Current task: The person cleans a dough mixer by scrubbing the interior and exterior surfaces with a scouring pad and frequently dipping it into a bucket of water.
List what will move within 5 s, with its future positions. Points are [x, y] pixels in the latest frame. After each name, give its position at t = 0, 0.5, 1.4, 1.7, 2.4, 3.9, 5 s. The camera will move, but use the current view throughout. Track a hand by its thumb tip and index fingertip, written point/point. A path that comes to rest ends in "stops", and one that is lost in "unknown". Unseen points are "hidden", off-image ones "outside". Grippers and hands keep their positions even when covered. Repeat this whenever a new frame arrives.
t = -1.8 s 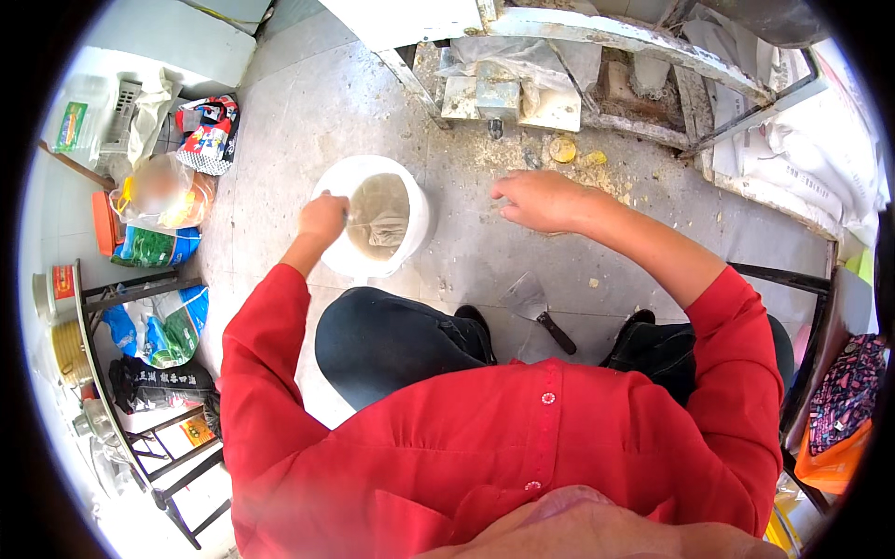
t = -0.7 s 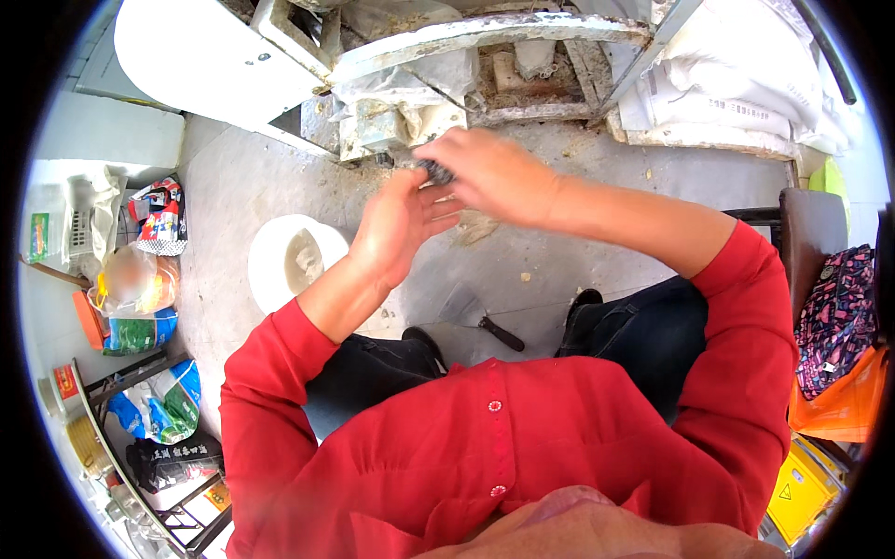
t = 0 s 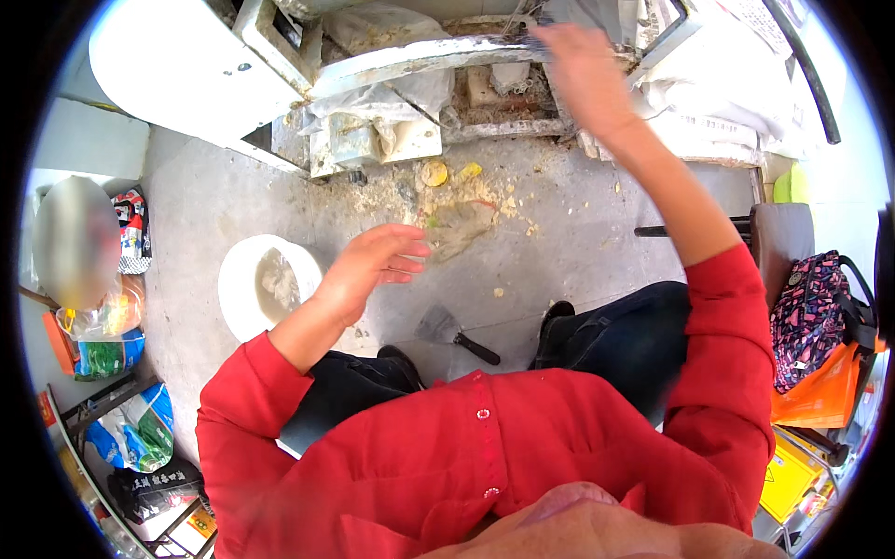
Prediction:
steel wool scouring pad: [538, 38] [325, 61] [258, 60] [300, 100] hidden [323, 103] hidden
left hand: [403, 235]/[418, 235] [410, 226]/[428, 225] [396, 227]/[419, 228] [398, 230]/[421, 229] [419, 269]/[439, 274] [435, 262]/[448, 259] [389, 232]/[398, 230]
right hand: [564, 58]/[545, 28] [366, 76]/[336, 62] [303, 61]/[257, 60] [322, 105]/[291, 101] [320, 63]/[296, 60] [340, 111]/[319, 104] unknown

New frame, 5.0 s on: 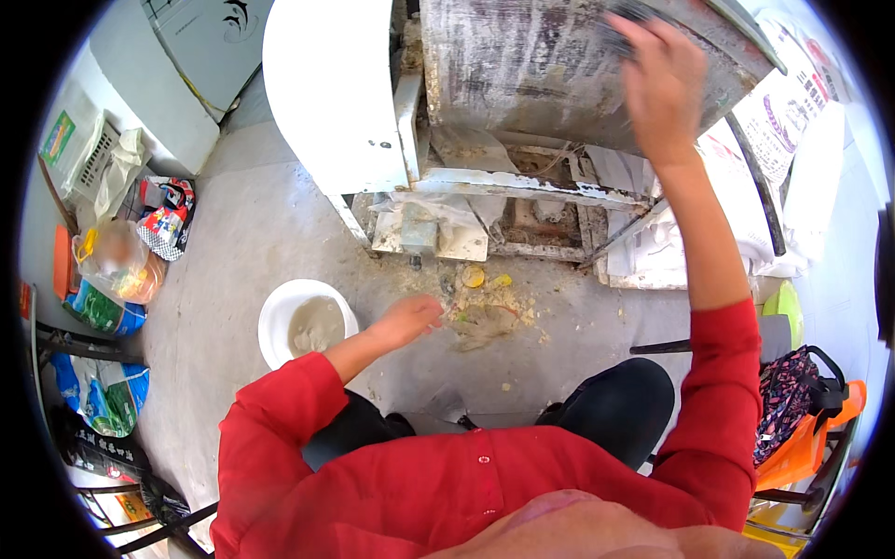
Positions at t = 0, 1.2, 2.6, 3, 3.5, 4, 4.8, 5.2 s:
steel wool scouring pad: [625, 28] hidden [740, 37] hidden hidden hidden hidden [780, 66]
left hand: [441, 310]/[446, 311] [456, 307]/[464, 306] outside outside outside outside outside outside
right hand: [636, 56]/[622, 20] outside [733, 42]/[743, 20] outside outside outside outside [783, 74]/[785, 55]

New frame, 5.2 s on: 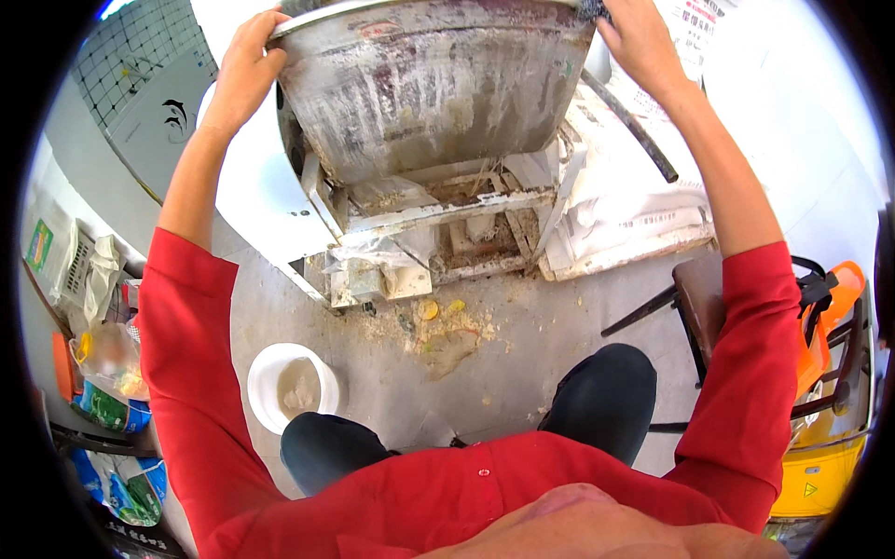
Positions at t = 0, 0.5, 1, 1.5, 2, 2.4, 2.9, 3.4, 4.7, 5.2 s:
steel wool scouring pad: [593, 10] outside [422, 3] [265, 257] [313, 394] [343, 378] [344, 378] [359, 370] [376, 315] [400, 292]
black-framed chair with empty brown seat: outside outside outside outside outside outside outside outside [208, 514] [247, 480]
white plastic bucket: [294, 387] [294, 387] [294, 387] [294, 387] [305, 385] [312, 370] [323, 369] stops
left hand: [271, 48]/[283, 21] [270, 52]/[284, 28] [267, 73]/[274, 25] [221, 301]/[206, 282] [259, 416]/[274, 416] [273, 392]/[296, 393] [214, 496]/[199, 500] unknown
right hand: [599, 15]/outside [575, 13]/outside [425, 14]/outside [274, 264]/[263, 256] [317, 392]/[313, 390] [350, 378]/[352, 380] [343, 375]/[341, 376] [359, 368]/[353, 366] [371, 311]/[363, 305] [394, 284]/[387, 281]

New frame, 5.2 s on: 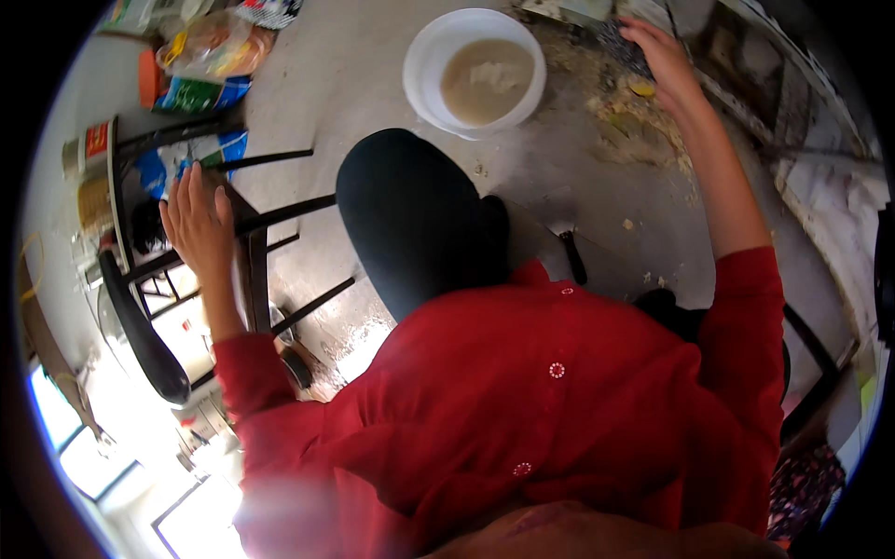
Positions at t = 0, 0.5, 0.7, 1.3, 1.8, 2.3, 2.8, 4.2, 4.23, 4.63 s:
steel wool scouring pad: [626, 45] [660, 78] [646, 88] [625, 193] [835, 385] hidden hidden [766, 264] [767, 261] [719, 200]
black-framed chair with empty brown seat: [238, 273] [246, 228] [239, 229] [204, 236] [259, 281] [303, 298] [366, 341] [405, 399] [405, 397] [522, 437]
left hand: [218, 202]/[193, 180] [253, 242]/[228, 254] [258, 258]/[234, 268] [273, 257]/[257, 269] [345, 390]/[340, 382] [345, 454]/[343, 445] [365, 511]/[359, 498] [512, 435]/[524, 421] [520, 438]/[534, 422] [426, 395]/[432, 351]
right hand: [625, 31]/[616, 22] [661, 33]/[645, 33] [662, 73]/[639, 73] [648, 158]/[625, 164] [876, 328]/[841, 307] unknown

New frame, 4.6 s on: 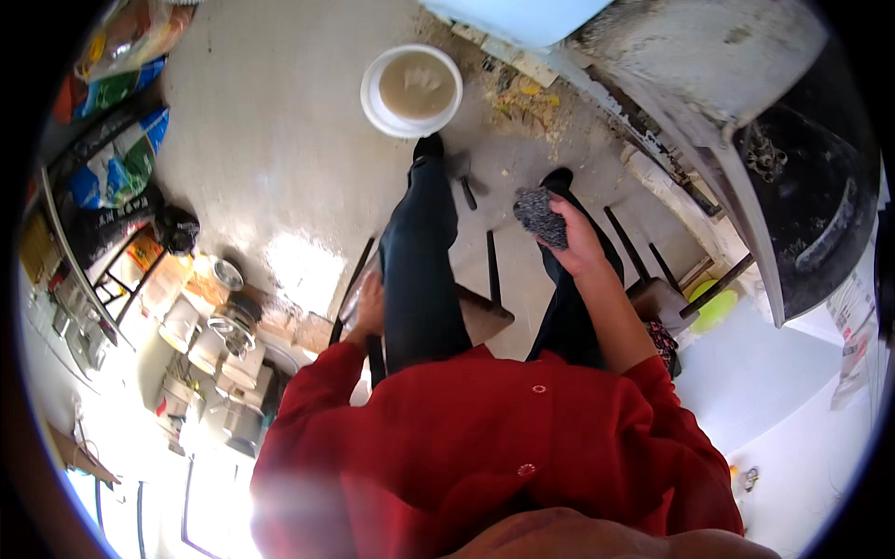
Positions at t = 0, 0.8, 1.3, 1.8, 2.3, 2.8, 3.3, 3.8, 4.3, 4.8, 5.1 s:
steel wool scouring pad: [540, 215] [526, 169] [520, 179] [608, 219] [793, 313] [792, 289] [789, 256] [780, 262] [846, 235] [864, 182] [804, 282]
black-framed chair with empty brown seat: [454, 310] [336, 234] [333, 250] hidden hidden hidden hidden hidden hidden hidden hidden
left hand: [399, 297]/[398, 273] [368, 234]/[366, 223] [315, 181]/[314, 167] [405, 223]/[409, 203] [485, 174]/[496, 145] unknown
right hand: [552, 203]/[536, 192] [535, 162]/[527, 154] [525, 173]/[519, 165] [615, 232]/[636, 191] [781, 323]/[806, 313] [678, 85]/[745, 81] [766, 254]/[788, 262] [762, 267]/[787, 272] [843, 233]/[856, 232] [862, 178]/[866, 171] [800, 280]/[819, 272]

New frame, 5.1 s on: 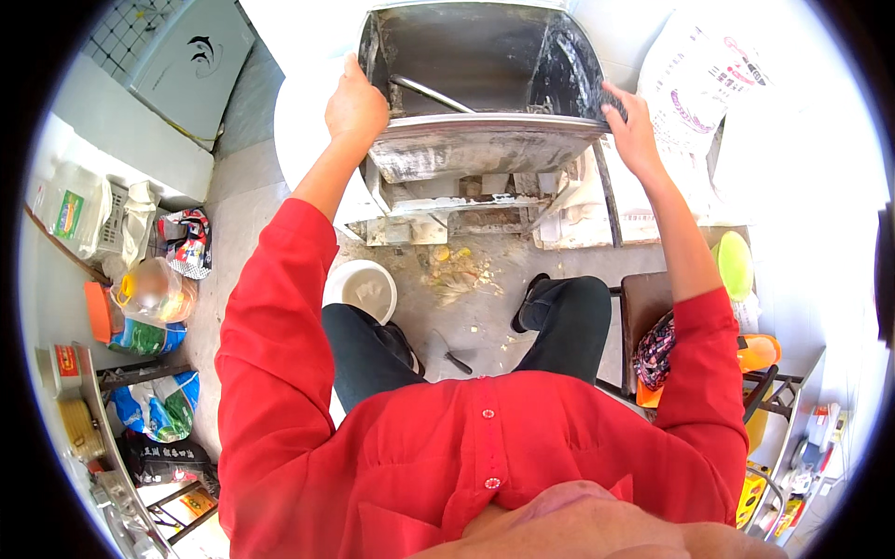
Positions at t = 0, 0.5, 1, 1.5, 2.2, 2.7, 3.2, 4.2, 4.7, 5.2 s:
steel wool scouring pad: [611, 103] [612, 102] [612, 101] [623, 115] [508, 80] [352, 84] [373, 23] [366, 82] [363, 102] [361, 124]
left hand: [366, 90]/[348, 58] [359, 90]/[344, 62] [364, 86]/[347, 58] [368, 86]/[353, 60] [365, 82]/[352, 68] [361, 210]/[344, 187] [393, 239]/[383, 220] [404, 238]/[397, 223] [400, 230]/[394, 218] [390, 247]/[386, 233]
right hand: [606, 107]/[606, 85] [571, 11]/[568, 12] [605, 100]/[597, 82] [617, 116]/[618, 103] [521, 90]/[513, 69] [371, 89]/[352, 70] [378, 14]/[376, 13] [376, 78]/[361, 75] outside [383, 135]/[356, 109]

